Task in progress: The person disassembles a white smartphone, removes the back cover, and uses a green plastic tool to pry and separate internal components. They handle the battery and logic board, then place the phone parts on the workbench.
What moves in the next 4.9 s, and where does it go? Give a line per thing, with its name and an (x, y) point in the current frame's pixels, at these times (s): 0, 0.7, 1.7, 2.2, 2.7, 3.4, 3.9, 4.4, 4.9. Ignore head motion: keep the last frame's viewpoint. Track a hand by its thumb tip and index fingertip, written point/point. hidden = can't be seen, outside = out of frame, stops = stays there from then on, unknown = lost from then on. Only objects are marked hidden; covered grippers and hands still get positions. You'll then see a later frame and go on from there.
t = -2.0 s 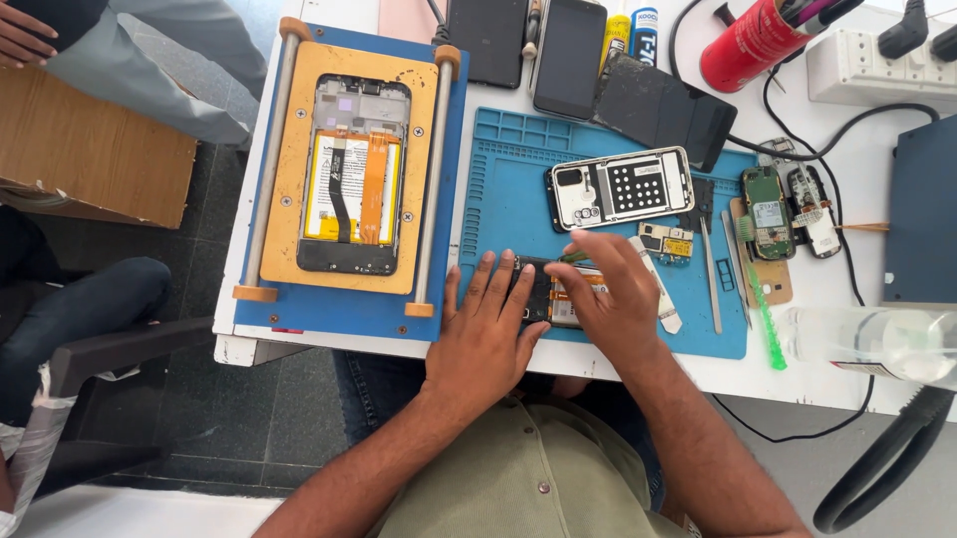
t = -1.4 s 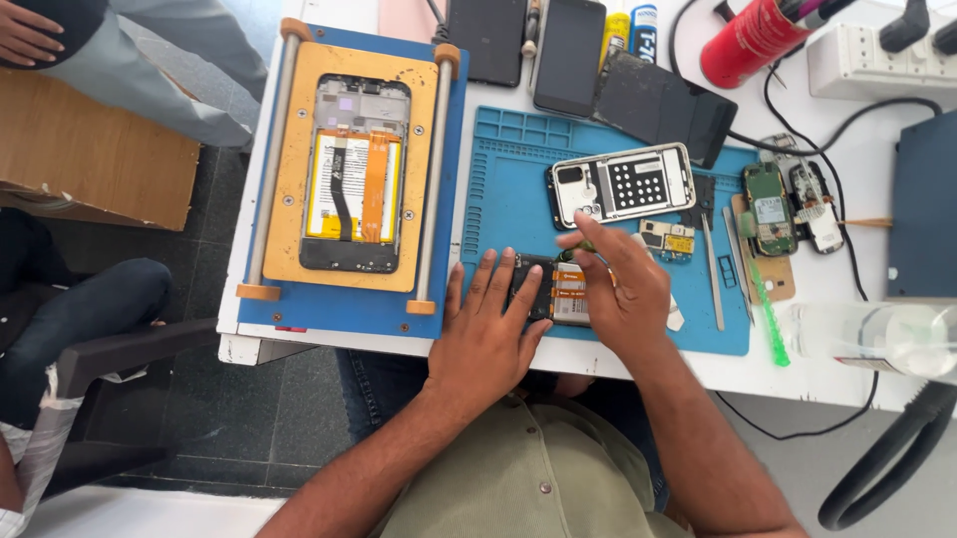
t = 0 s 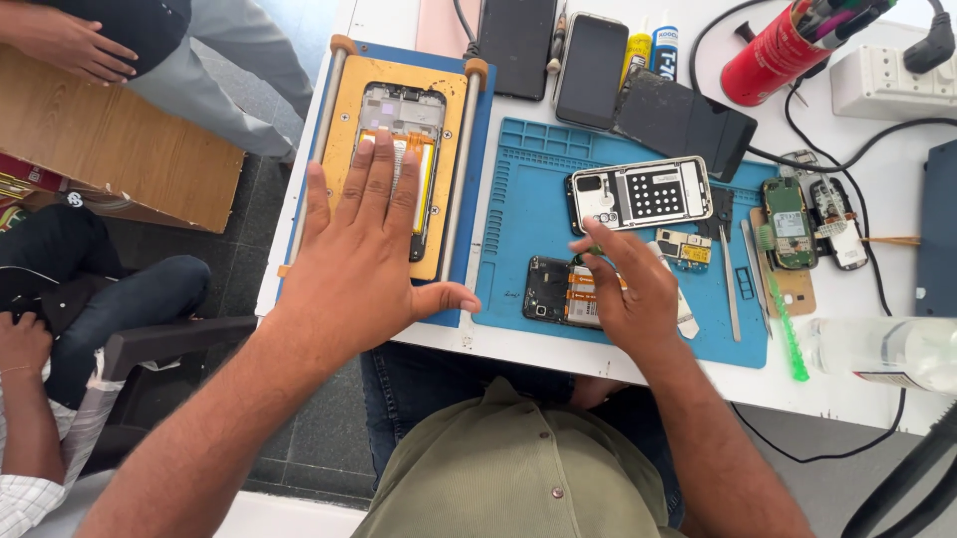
green precision screwdriver: (588, 250) (595, 251) (653, 272) (657, 286) (656, 289) (612, 259) (560, 252) (535, 253) (541, 243)
left hand: (473, 307)/(402, 157) (566, 346)/(555, 296) (561, 276)/(567, 270) (568, 283)/(567, 270) (561, 287)/(563, 271) (545, 341)/(532, 287) (539, 343)/(525, 293) stops
right hand: (585, 256)/(586, 216) (590, 259)/(602, 213) (632, 280)/(698, 227) (636, 295)/(701, 246) (635, 297)/(700, 248) (589, 267)/(643, 216) (541, 259)/(568, 216) (535, 260)/(530, 228) (539, 251)/(540, 212)

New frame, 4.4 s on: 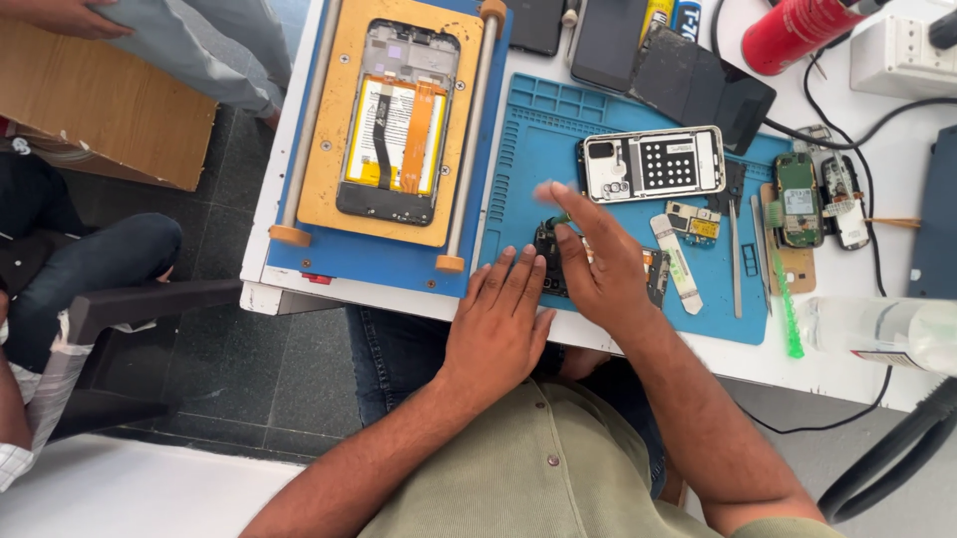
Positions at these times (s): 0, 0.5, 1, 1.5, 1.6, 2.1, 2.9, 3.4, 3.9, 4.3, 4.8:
green precision screwdriver: (559, 221) (565, 211) (572, 221) (568, 224) (571, 219) (634, 217) (818, 317) (717, 299) (625, 300) (620, 304) (609, 299)
left hand: (549, 313)/(537, 262) (548, 313)/(538, 263) (541, 311)/(534, 269) (541, 316)/(534, 277) (541, 316)/(534, 278) (539, 316)/(534, 278) (654, 319)/(662, 310) (573, 324)/(575, 274) (555, 311)/(547, 264) (561, 309)/(546, 259) (563, 306)/(546, 255)
right hand: (557, 229)/(559, 193) (560, 219)/(567, 177) (565, 222)/(567, 177) (570, 221)/(578, 178) (560, 227)/(577, 178) (605, 232)/(680, 167) (793, 323)/(905, 304) (694, 307)/(787, 268) (599, 306)/(648, 273) (597, 307)/(639, 280) (584, 306)/(589, 271)

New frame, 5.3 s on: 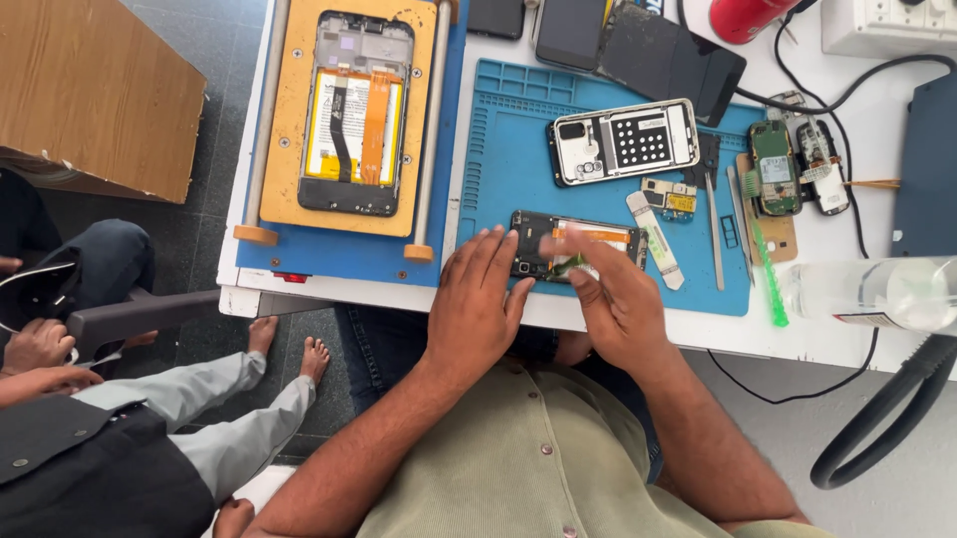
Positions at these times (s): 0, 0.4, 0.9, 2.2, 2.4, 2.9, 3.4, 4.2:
green precision screwdriver: (565, 267) (565, 269) (570, 262) (587, 265) (586, 267) (581, 272) (567, 273) (589, 264)
right hand: (564, 274)/(565, 234) (567, 275)/(563, 237) (562, 279)/(565, 238) (565, 280)/(617, 222) (563, 280)/(613, 229) (560, 284)/(598, 240) (556, 284)/(557, 249) (592, 269)/(613, 224)

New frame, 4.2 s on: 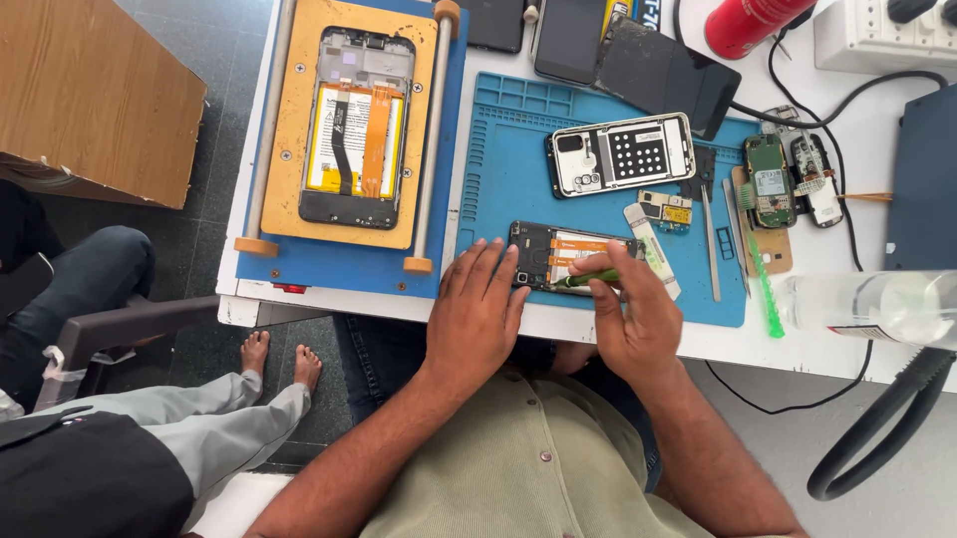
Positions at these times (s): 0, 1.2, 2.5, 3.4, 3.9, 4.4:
green precision screwdriver: (588, 278) hidden (659, 281) (615, 258) (552, 250) (530, 244)
left hand: (525, 292)/(512, 249) (524, 293)/(510, 250) (579, 293)/(576, 284) (531, 326)/(527, 284) (521, 327)/(517, 289) (520, 328)/(517, 288)
right hand: (591, 282)/(611, 239) (547, 298)/(557, 270) (651, 288)/(726, 242) (599, 269)/(652, 218) (536, 256)/(561, 213) (518, 250)/(528, 211)

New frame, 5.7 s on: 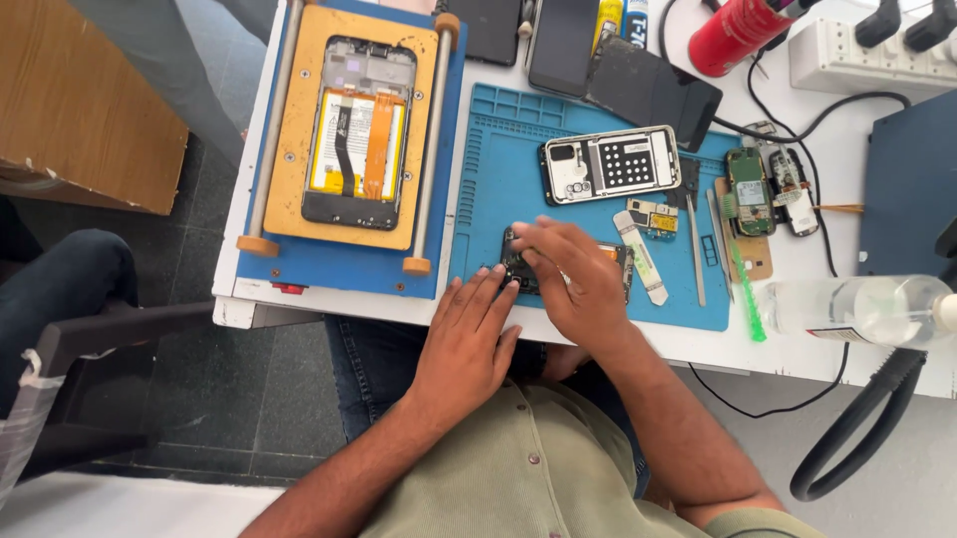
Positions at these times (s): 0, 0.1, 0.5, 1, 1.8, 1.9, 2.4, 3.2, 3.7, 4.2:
green precision screwdriver: (526, 249) (526, 249) (529, 251) (543, 245) (688, 261) (688, 262) (699, 264) (612, 206) (591, 193) (593, 197)
left hand: (514, 330)/(513, 284) (514, 330)/(513, 284) (516, 330)/(514, 284) (516, 331)/(514, 286) (520, 334)/(517, 287) (520, 334)/(518, 287) (519, 337)/(515, 289) (549, 328)/(535, 269) (558, 335)/(534, 265) (556, 334)/(532, 265)
right hand: (525, 258)/(520, 218) (524, 262)/(522, 219) (527, 257)/(524, 218) (524, 261)/(581, 199) (640, 289)/(672, 236) (638, 290)/(671, 236) (635, 290)/(699, 228) (578, 243)/(574, 216) (553, 221)/(553, 196) (553, 220)/(554, 198)

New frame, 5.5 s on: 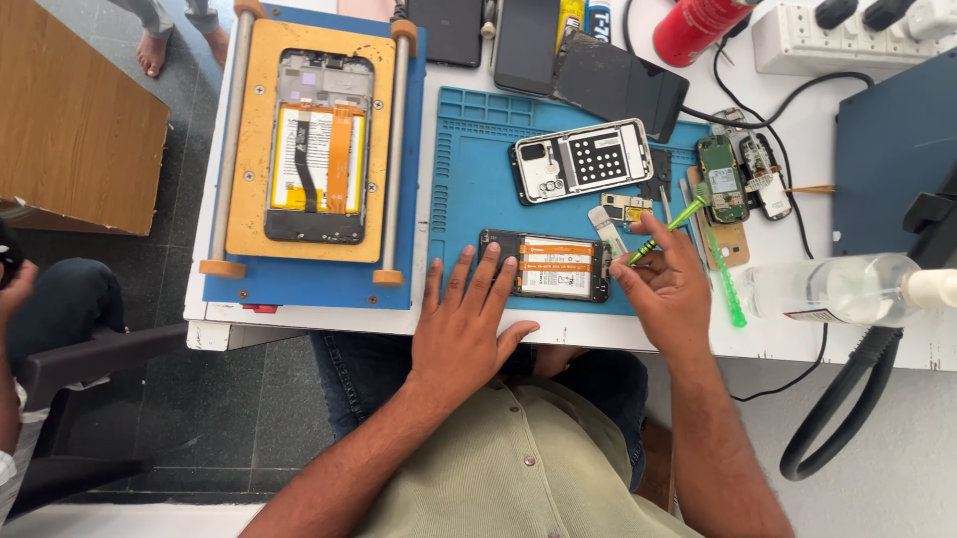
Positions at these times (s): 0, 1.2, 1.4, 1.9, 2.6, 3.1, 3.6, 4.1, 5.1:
green precision screwdriver: (664, 232) (596, 266) (587, 260) (584, 252) (630, 311) (733, 243) (694, 233) (697, 252) (697, 252)
opened black smartphone with orange flex cables: (544, 266) (544, 266) (544, 266) (544, 266) (544, 266) (544, 266) (544, 266) (563, 275) (548, 310)
black plastic motherboard cover: (501, 256) (501, 256) (501, 256) (508, 282) (577, 356) (681, 273) (664, 272) stops
left hand: (534, 328)/(509, 263) (523, 323)/(509, 251) (518, 322)/(503, 247) (517, 320)/(502, 241) (579, 411)/(576, 315) (511, 324)/(505, 247) (511, 321)/(511, 247) (539, 322)/(492, 231) (501, 301)/(565, 291)
right hand: (616, 268)/(643, 214) (546, 282)/(554, 254) (537, 271)/(546, 246) (542, 270)/(549, 242) (595, 346)/(596, 308) (693, 262)/(701, 231) (678, 263)/(685, 234) (568, 324)/(589, 232) (593, 323)/(609, 311)

